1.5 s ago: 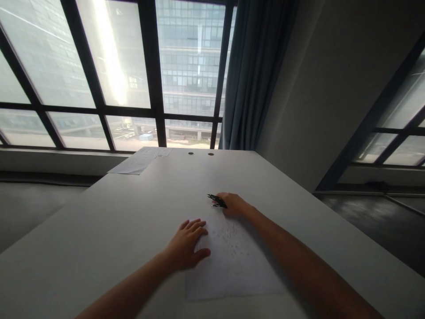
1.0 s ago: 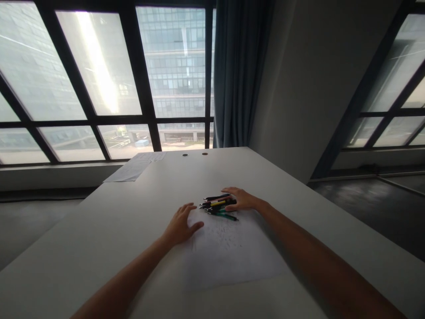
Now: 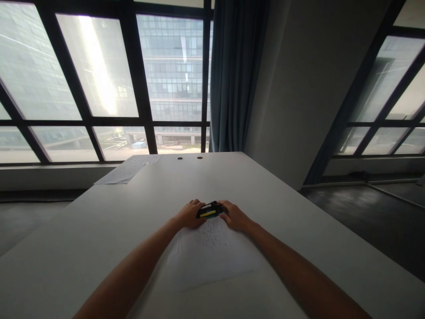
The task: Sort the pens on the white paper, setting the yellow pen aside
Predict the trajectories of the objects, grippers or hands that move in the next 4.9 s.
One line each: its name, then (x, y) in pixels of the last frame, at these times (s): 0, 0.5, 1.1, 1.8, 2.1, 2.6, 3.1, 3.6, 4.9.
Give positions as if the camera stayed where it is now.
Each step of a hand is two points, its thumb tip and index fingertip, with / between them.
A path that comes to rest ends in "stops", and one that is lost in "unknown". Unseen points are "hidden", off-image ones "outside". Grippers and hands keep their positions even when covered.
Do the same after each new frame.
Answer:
bunch of dark pens: (211, 210) (210, 208) (206, 209) (202, 210) stops
yellow pen: (209, 214) (209, 212) (207, 212) (204, 212) (203, 213) (202, 212) (198, 205) (191, 228) (193, 231)
left hand: (205, 220)/(207, 205) (209, 217)/(207, 204) (197, 203)/(198, 201) (199, 217)/(201, 205) (196, 218)/(196, 207) (194, 217)/(195, 207) (191, 197)/(196, 199) (201, 231)/(205, 225) (199, 233)/(202, 233)
right hand: (222, 216)/(215, 203) (209, 215)/(208, 199) (206, 215)/(204, 201) (206, 215)/(204, 203) (209, 213)/(207, 209) (209, 213)/(207, 211) (203, 209)/(204, 208) (209, 224)/(210, 235) (209, 228)/(209, 231)

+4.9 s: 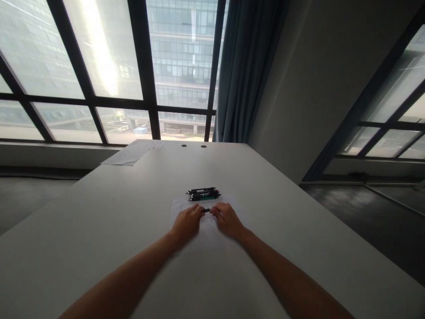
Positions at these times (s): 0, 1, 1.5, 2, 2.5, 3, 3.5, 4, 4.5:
yellow pen: (197, 211) (189, 211) (188, 211) (188, 210) (187, 211) stops
right hand: (212, 209)/(211, 212) (215, 208)/(213, 207) (219, 201)/(218, 200) (225, 207)/(219, 206) (222, 209)/(215, 204) (211, 212)/(211, 215) (222, 207)/(220, 208) (218, 209)/(218, 209) (213, 214)/(212, 213)

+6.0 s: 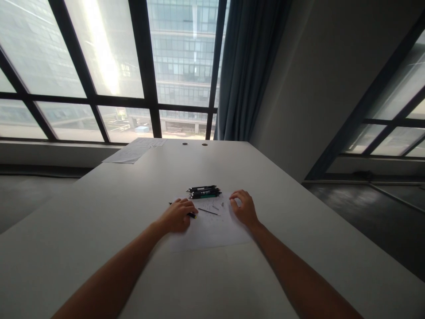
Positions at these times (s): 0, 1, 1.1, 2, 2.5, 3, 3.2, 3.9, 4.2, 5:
left hand: (185, 218)/(198, 215) (181, 218)/(193, 215) (184, 219)/(194, 217) (188, 204)/(193, 201) (189, 204)/(193, 203) (194, 209)/(200, 207) (192, 207)/(201, 201) (195, 210)/(204, 205) (197, 211)/(201, 209) (197, 212)/(201, 209)
right hand: (233, 200)/(230, 201) (221, 208)/(221, 209) (219, 211)/(218, 212) (223, 207)/(221, 209) (223, 206)/(222, 209) (211, 206)/(209, 205) (216, 204)/(215, 203) (219, 205)/(217, 207) (218, 207)/(215, 208) (214, 210)/(212, 212)

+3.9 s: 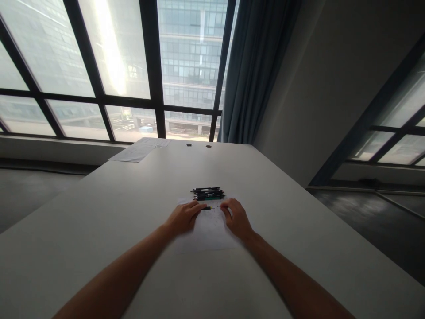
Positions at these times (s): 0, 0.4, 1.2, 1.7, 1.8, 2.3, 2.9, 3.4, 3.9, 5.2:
yellow pen: (194, 209) (192, 211) (193, 212) (195, 213) (196, 214) (196, 214) (195, 212) (195, 212) (196, 212) (200, 215)
small pen tip cone: hidden hidden hidden hidden hidden (226, 205) (215, 211) (214, 211) (214, 212) hidden
left hand: (199, 211)/(208, 207) (201, 213)/(205, 210) (201, 214)/(204, 210) (203, 215)/(207, 212) (204, 216)/(208, 213) (204, 216)/(207, 213) (203, 213)/(206, 211) (203, 214)/(206, 211) (204, 214)/(207, 211) (206, 217)/(209, 213)
right hand: (223, 207)/(221, 209) (222, 209)/(219, 210) (218, 212)/(216, 214) (215, 213)/(214, 215) (214, 214)/(213, 214) (227, 206)/(225, 205) (218, 212)/(215, 211) (218, 212)/(215, 213) (218, 212)/(215, 212) (215, 215)/(215, 216)

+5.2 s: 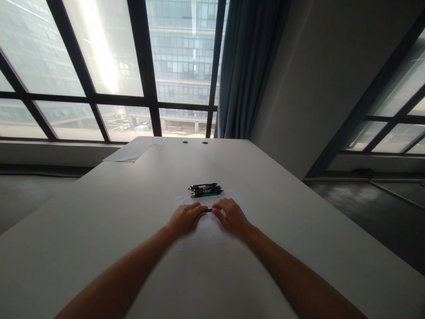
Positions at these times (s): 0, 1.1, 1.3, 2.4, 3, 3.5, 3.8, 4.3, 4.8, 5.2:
yellow pen: (199, 211) (209, 208) (222, 204) (247, 194) (235, 198) (235, 208) (234, 208) (218, 206) (218, 209) (245, 190)
left hand: (204, 213)/(208, 209) (207, 212)/(207, 208) (207, 215)/(211, 209) (203, 212)/(203, 214) (202, 213)/(203, 213) (201, 214)/(203, 214) (201, 214)/(203, 214) (210, 220)/(215, 208) (214, 225)/(219, 220) (198, 212)/(212, 208)
right hand: (213, 210)/(213, 212) (214, 209)/(206, 204) (221, 209)/(209, 205) (268, 179)/(254, 196) (235, 187)/(226, 200) (219, 212)/(221, 215) (220, 213)/(223, 217) (225, 196)/(221, 189) (220, 196)/(217, 193) (241, 188)/(243, 177)

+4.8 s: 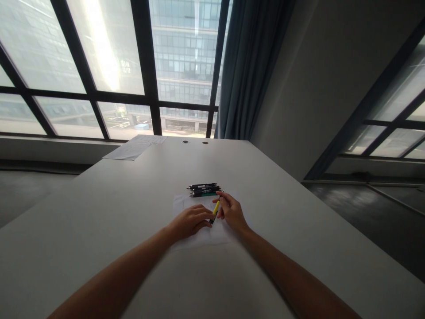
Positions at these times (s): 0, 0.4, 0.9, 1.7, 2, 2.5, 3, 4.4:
yellow pen: (216, 209) (244, 191) (255, 201) (253, 204) stops
black pen: hidden hidden hidden hidden (204, 192) (215, 186) (209, 201) (208, 205)
left hand: (213, 225)/(218, 220) (197, 212)/(210, 209) (194, 206)/(197, 207) (193, 207)/(195, 207) (193, 207)/(196, 207) (199, 204)/(200, 191) (200, 205)/(201, 200) (204, 210)/(206, 202)
right hand: (219, 196)/(216, 193) (240, 188)/(242, 178) (249, 197)/(249, 193) (209, 192)/(208, 192) (206, 195)/(203, 192) (216, 187)/(216, 186) (222, 195)/(220, 197) (216, 201)/(217, 214)

